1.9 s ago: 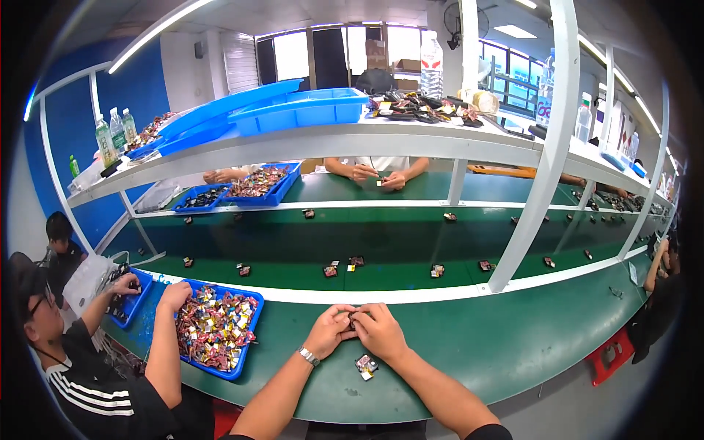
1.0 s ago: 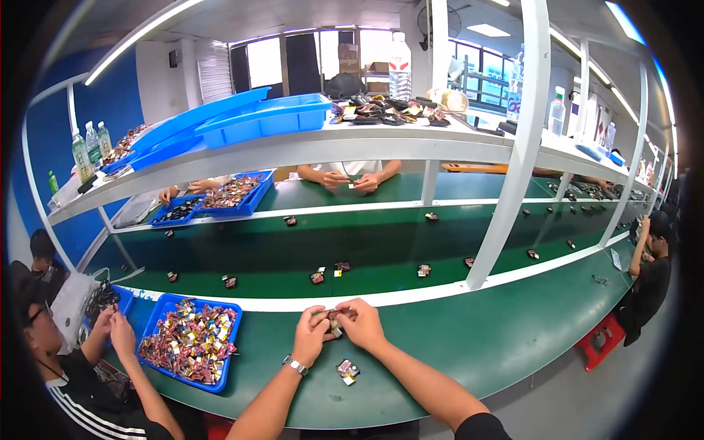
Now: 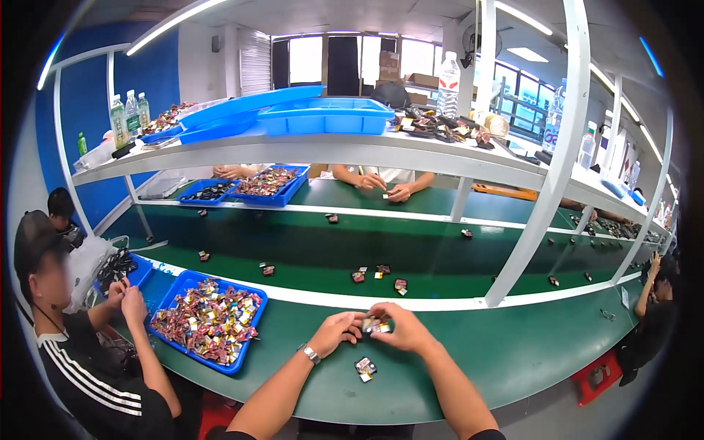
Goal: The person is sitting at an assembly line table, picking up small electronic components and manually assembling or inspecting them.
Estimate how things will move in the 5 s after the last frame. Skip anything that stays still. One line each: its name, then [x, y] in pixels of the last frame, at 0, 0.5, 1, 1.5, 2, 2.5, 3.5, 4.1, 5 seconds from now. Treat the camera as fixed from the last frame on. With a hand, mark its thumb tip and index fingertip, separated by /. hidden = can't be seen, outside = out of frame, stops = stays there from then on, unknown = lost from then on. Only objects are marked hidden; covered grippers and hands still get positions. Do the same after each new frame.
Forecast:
left hand: [350, 314]/[361, 316] [355, 324]/[363, 313] [356, 325]/[361, 313] [355, 325]/[361, 314] [357, 331]/[362, 316] [354, 325]/[359, 317] stops
right hand: [375, 334]/[373, 311] [365, 325]/[366, 320] [364, 327]/[363, 320] [366, 332]/[362, 326] [364, 331]/[364, 327] [361, 331]/[361, 326] [359, 331]/[358, 324] [361, 331]/[359, 322] [364, 328]/[361, 321]

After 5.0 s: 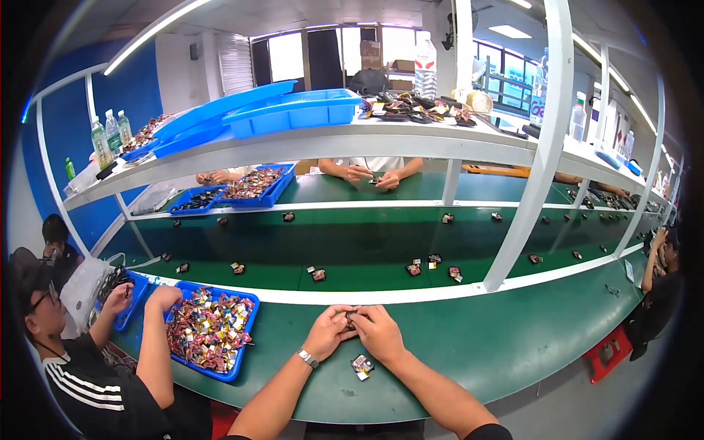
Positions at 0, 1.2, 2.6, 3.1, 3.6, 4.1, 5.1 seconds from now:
small black electronic module with battery: [350, 321] [372, 283] [409, 277] stops
small black electronic module with battery: [414, 268] [414, 268] [422, 301] [410, 335] stops
small black electronic module with battery: [435, 260] [435, 260] [435, 260] [462, 257] [350, 305] [332, 320] [382, 327]
left hand: [348, 319]/[350, 309] [343, 311]/[343, 297] [342, 314]/[349, 305] [346, 314]/[355, 305] [350, 315]/[359, 307] [345, 316]/[354, 308] [331, 318]/[334, 307]
right hand: [359, 324]/[355, 317] [366, 286]/[370, 274] [418, 312]/[420, 292] [459, 262]/[472, 252] [378, 318]/[376, 288] [363, 331]/[354, 314] [346, 333]/[346, 324]

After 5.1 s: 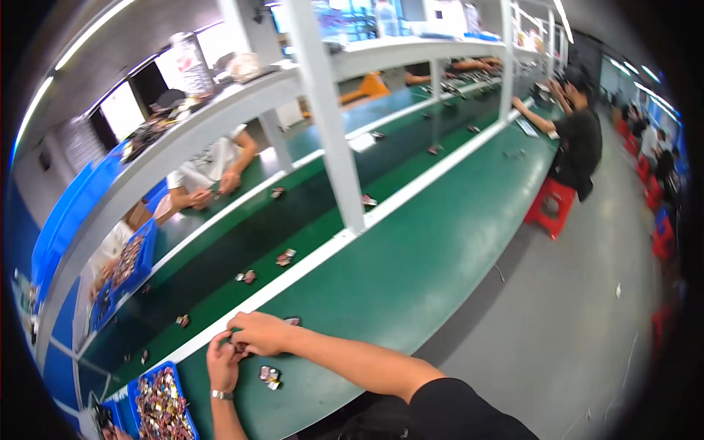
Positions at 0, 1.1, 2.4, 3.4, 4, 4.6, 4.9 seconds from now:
small black electronic module with battery: [238, 344] [242, 337] [211, 342] [201, 351] [212, 350] [212, 288] [212, 288]
small black electronic module with battery: [246, 277] [246, 277] [246, 277] [246, 277] [246, 277] [246, 277] [279, 248]
left hand: [230, 345]/[228, 333] [231, 350]/[226, 334] [243, 338]/[245, 327] stops
right hand: [248, 352]/[242, 345] [242, 349]/[241, 347] [252, 340]/[245, 336] [243, 339]/[240, 335] [246, 338]/[243, 333] [271, 256]/[273, 247] [312, 241]/[317, 223]

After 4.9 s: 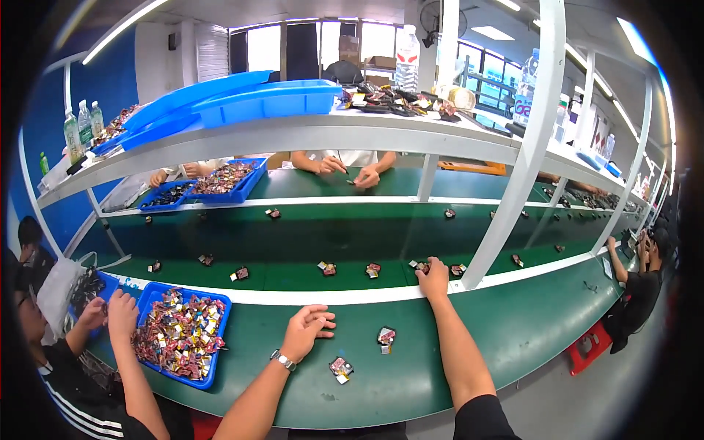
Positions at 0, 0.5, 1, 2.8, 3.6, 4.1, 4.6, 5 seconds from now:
small black electronic module with battery: [421, 267] [319, 341] [321, 330] [331, 329] [328, 329] [327, 331] [325, 336] [327, 338]
left hand: [322, 319]/[325, 310] [317, 319]/[330, 324] [320, 321]/[326, 311] stops
right hand: [417, 272]/[429, 259] [336, 338]/[322, 315] [335, 330]/[330, 321] [326, 331]/[322, 323] [328, 326]/[327, 318] stops

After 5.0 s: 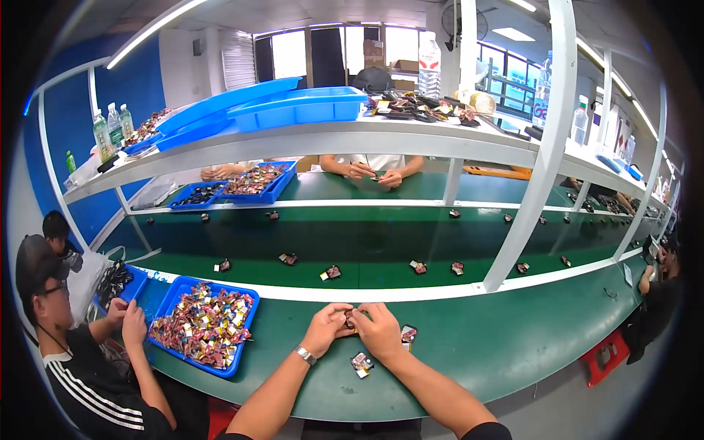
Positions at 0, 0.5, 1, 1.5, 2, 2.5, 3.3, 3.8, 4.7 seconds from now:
small black electronic module with battery: [350, 319] [346, 306] [426, 266] stops
small black electronic module with battery: [418, 267] [418, 267] [404, 276] [391, 284] [353, 319] stops
right hand: [354, 321]/[356, 313] [347, 317]/[351, 304] [397, 268]/[409, 257] [390, 297]/[398, 273] [357, 326]/[355, 308] [357, 317]/[354, 310] [358, 326]/[359, 320] [356, 325]/[356, 321] [349, 329]/[346, 322]

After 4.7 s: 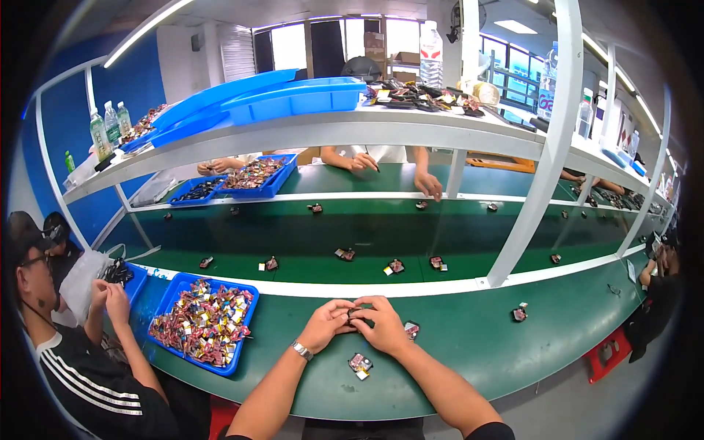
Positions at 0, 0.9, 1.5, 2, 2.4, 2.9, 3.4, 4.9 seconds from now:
small black electronic module with battery: [356, 315] [343, 316] [337, 316] [337, 316] [339, 320] [378, 273] stops
small black electronic module with battery: [394, 267] [394, 267] [394, 267] [394, 267] [394, 267] [418, 269] [428, 269] [337, 333]
left hand: [346, 315]/[352, 306] [337, 315]/[340, 305] [335, 315]/[340, 305] [335, 313]/[338, 307] [336, 315]/[338, 308] [332, 317]/[336, 306] [337, 314]/[341, 306] [348, 325]/[356, 312]
right hand: [356, 323]/[353, 316] [346, 323]/[343, 313] [343, 319]/[341, 312] [341, 316]/[342, 308] [344, 314]/[347, 307] [408, 264]/[416, 253] [430, 273]/[439, 259] [357, 331]/[355, 326]

